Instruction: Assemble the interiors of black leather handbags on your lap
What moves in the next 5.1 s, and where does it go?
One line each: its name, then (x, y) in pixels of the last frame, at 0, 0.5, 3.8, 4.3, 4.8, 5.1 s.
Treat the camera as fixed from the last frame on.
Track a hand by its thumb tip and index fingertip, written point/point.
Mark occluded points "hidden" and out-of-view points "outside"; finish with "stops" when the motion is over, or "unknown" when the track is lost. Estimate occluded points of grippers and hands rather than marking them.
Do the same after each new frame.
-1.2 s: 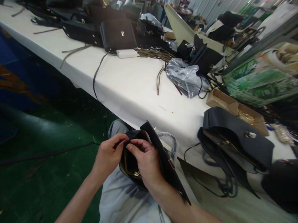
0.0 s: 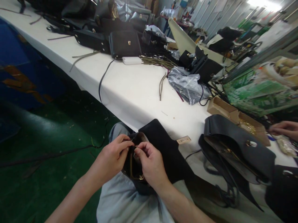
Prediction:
black leather handbag: (150, 160) (146, 160) hidden hidden (186, 167) (175, 169)
left hand: (128, 146)/(136, 147) (122, 155)/(128, 156) unknown
right hand: (135, 148)/(136, 150) (128, 152)/(127, 154) outside unknown

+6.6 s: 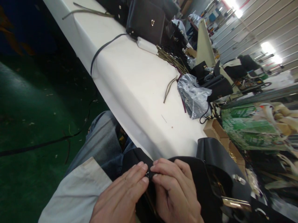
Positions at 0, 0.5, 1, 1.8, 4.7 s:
black leather handbag: (165, 192) (167, 192) (166, 192) (163, 193) (191, 205)
left hand: (130, 192)/(150, 181) (133, 187)/(148, 184) (141, 198)/(151, 187) (146, 186)/(153, 181) (160, 169)/(172, 167)
right hand: (163, 176)/(154, 184) (163, 183)/(156, 191) (168, 190)/(162, 194) (163, 185)/(157, 192) (167, 166)/(162, 169)

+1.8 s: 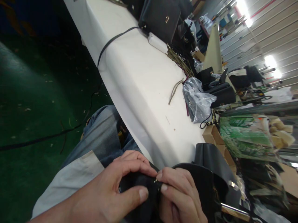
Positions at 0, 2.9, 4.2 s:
black leather handbag: (165, 195) (190, 208) (173, 187)
left hand: (149, 187)/(157, 182) (163, 171)/(175, 170) (154, 169)/(168, 163)
right hand: (164, 186)/(159, 193) (169, 168)/(164, 171) (157, 178)/(165, 172)

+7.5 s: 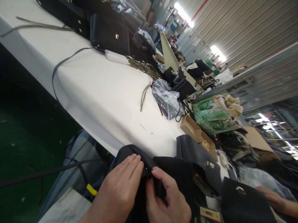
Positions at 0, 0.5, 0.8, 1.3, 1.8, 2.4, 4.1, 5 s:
black leather handbag: (151, 185) (151, 188) (146, 200) (139, 208) (140, 208) (138, 213) outside (131, 221)
left hand: (130, 174)/(145, 164) (138, 169)/(151, 169) (133, 170)/(149, 171) (136, 166)/(143, 169) (137, 166)/(146, 168) (138, 162)/(141, 165) (142, 172)/(147, 172) (142, 168)/(146, 171)
right hand: (154, 176)/(153, 172) (156, 179)/(154, 170) (157, 177)/(153, 170) (150, 170)/(151, 165) (149, 172)/(147, 165) (145, 171)/(144, 164) (143, 175)/(149, 171) (144, 173)/(149, 167)

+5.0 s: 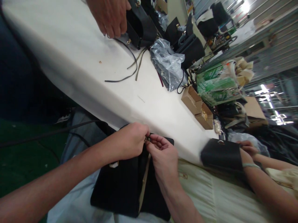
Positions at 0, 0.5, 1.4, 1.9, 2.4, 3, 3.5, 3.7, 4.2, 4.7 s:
black leather handbag: (135, 177) (134, 178) (127, 177) (132, 181) (134, 181) (134, 183) (148, 178) (156, 176) (148, 184) (147, 182)
left hand: (142, 138)/(147, 140) (140, 142)/(149, 140) (130, 135)/(134, 139) (138, 138)/(139, 142) (140, 141)/(142, 143) (142, 140)/(144, 144) (147, 134)/(148, 140) (151, 134)/(153, 139) (114, 163)/(121, 162) (114, 168)/(121, 168)
right hand: (144, 142)/(150, 137) (145, 143)/(150, 137) (137, 139)/(141, 133) (141, 140)/(145, 134) (145, 143)/(149, 137) (147, 144)/(153, 139) (149, 142)/(153, 136) (156, 140)/(157, 132) (125, 164)/(119, 159) (116, 169)/(117, 163)

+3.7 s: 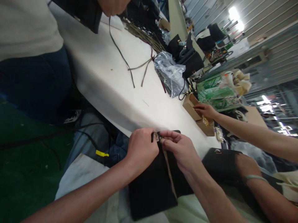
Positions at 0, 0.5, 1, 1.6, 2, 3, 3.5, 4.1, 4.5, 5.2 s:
black leather handbag: (158, 175) (150, 182) (150, 180) (152, 180) (151, 178) (150, 178) (150, 173) (154, 173) (150, 172) (147, 169)
left hand: (154, 135)/(156, 140) (119, 160)/(125, 160) (118, 166)/(125, 166) (127, 172)/(134, 166) (128, 190)/(123, 154) (124, 181)/(124, 181) (122, 173)/(124, 176) (119, 183)/(122, 186) (115, 173)/(118, 182) (116, 190)/(124, 184)
right hand: (159, 139)/(159, 133) (129, 161)/(123, 156) (121, 166)/(122, 160) (129, 166)/(125, 160) (128, 166)/(127, 158) (125, 172)/(124, 171) (128, 168)/(123, 164) (124, 177)/(120, 173) (124, 173)/(118, 173) (129, 179)/(122, 180)

